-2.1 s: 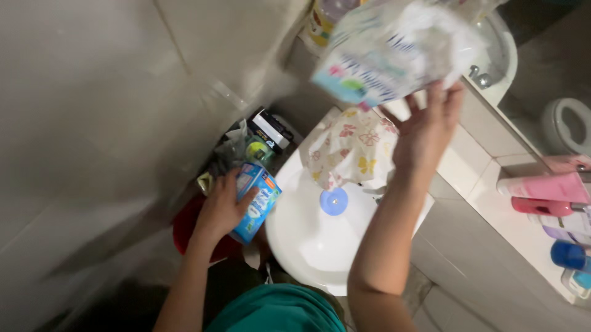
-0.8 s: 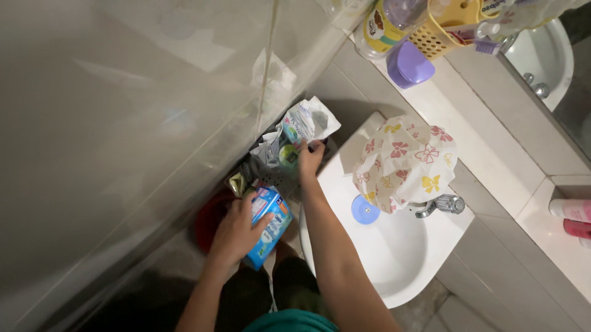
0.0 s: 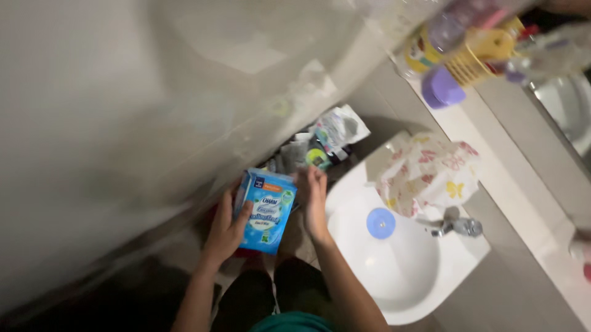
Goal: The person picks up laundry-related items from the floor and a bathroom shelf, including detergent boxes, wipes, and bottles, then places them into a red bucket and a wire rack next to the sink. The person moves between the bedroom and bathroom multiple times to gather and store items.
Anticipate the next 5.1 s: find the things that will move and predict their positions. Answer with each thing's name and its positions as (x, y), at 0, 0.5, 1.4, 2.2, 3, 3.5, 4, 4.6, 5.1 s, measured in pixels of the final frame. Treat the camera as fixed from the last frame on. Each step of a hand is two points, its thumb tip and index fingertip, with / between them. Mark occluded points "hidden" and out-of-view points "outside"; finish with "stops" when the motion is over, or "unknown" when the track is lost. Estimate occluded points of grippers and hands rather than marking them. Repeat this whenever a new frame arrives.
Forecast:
blue Charm pad pack: (266, 211) outside outside outside outside outside outside outside outside
left hand: (249, 203)/(240, 181) outside outside outside outside outside outside outside outside
right hand: (314, 179)/(309, 172) outside/(242, 294) outside outside outside outside outside outside outside

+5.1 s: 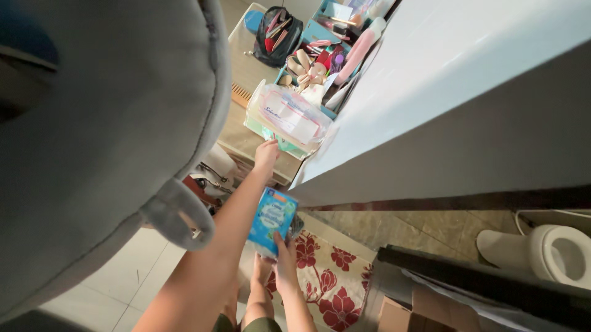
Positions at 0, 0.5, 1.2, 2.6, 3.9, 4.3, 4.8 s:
blue Charm pad pack: (272, 221) (271, 181) (280, 153) (271, 139) stops
small teal soft packet: (275, 139) (257, 131) (242, 143) (261, 160) (291, 163) stops
left hand: (276, 146)/(278, 139) (255, 141)/(251, 132) (248, 159)/(242, 150) (280, 185)/(279, 172) (281, 179)/(280, 154) (280, 185)/(271, 163) (233, 259)/(234, 247)
right hand: (278, 234)/(278, 228) (269, 196)/(276, 194) (286, 164)/(287, 161) (266, 177)/(275, 171) (275, 186)/(284, 178) (275, 200)/(283, 193) (241, 272)/(239, 261)

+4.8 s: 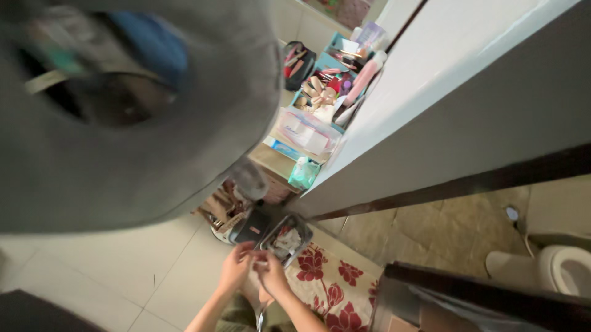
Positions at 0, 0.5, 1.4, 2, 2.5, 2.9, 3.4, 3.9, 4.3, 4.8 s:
mint green and white pad pack: hidden hidden (210, 68) (210, 68) (210, 68) (210, 68) (210, 68) (210, 68) (207, 66) (146, 55)
left hand: (251, 254)/(252, 244) (125, 270)/(125, 259) outside outside/(2, 58) (67, 18)/(74, 16) (130, 20)/(134, 19) (179, 51)/(181, 50) (187, 63)/(190, 61) (179, 60)/(179, 59) (148, 54)/(148, 66)
right hand: (258, 267)/(256, 257) (134, 285)/(132, 273) (7, 149)/(13, 143) (56, 86)/(60, 85) (101, 56)/(107, 58) (153, 53)/(155, 56) (190, 68)/(193, 68) (201, 70)/(205, 66) (197, 67)/(198, 67) (129, 38)/(131, 40)

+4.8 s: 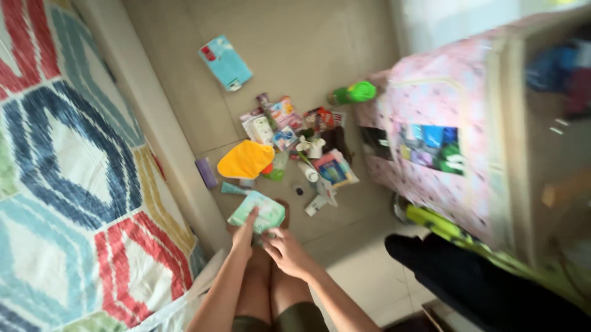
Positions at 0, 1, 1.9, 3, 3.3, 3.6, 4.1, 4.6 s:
mint green and white pad pack: (258, 213) outside outside outside outside outside outside (297, 256)
left hand: (256, 208)/(256, 208) outside outside outside outside outside outside (304, 272)/(259, 253)
right hand: (264, 245)/(262, 240) outside outside outside outside outside (369, 316)/(362, 314) (307, 216)/(306, 214)

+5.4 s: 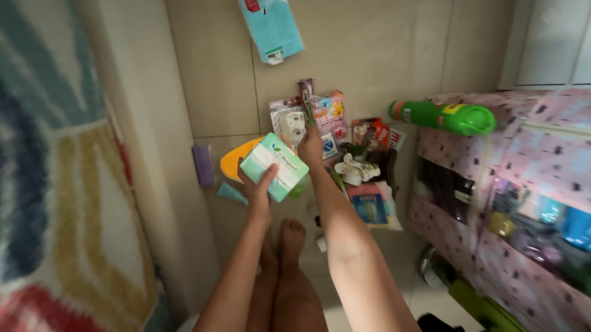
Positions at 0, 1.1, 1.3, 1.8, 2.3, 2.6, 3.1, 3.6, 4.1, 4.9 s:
mint green and white pad pack: (274, 167) (255, 187) (259, 248) hidden hidden outside outside outside outside outside
long packet of lime green balls: (308, 104) (311, 124) (341, 201) hidden hidden hidden outside outside outside hidden
left hand: (274, 168)/(244, 156) (254, 191)/(251, 177) (257, 262)/(240, 220) unknown
right hand: (307, 133)/(306, 125) (311, 145)/(318, 140) (339, 215)/(338, 213) unknown

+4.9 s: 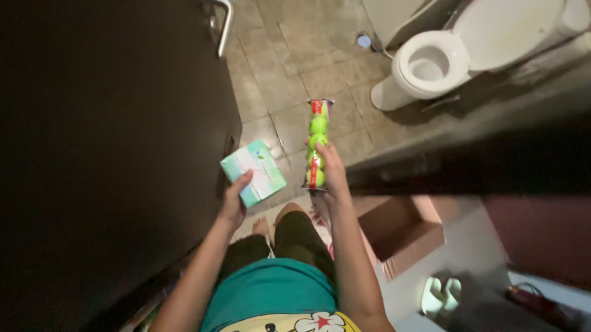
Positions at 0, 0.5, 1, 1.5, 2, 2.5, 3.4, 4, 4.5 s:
mint green and white pad pack: (253, 172) (278, 53) outside outside outside (181, 23) (173, 29) outside outside
long packet of lime green balls: (318, 145) (318, 1) outside outside outside (174, 21) hidden hidden hidden
left hand: (248, 177)/(257, 171) (273, 47)/(269, 46) outside outside outside (177, 20)/(181, 28) (169, 26)/(174, 34) outside/(131, 13) outside
right hand: (318, 145)/(311, 141) outside/(314, 1) outside outside outside (173, 19)/(175, 20) (160, 21)/(164, 24) outside outside

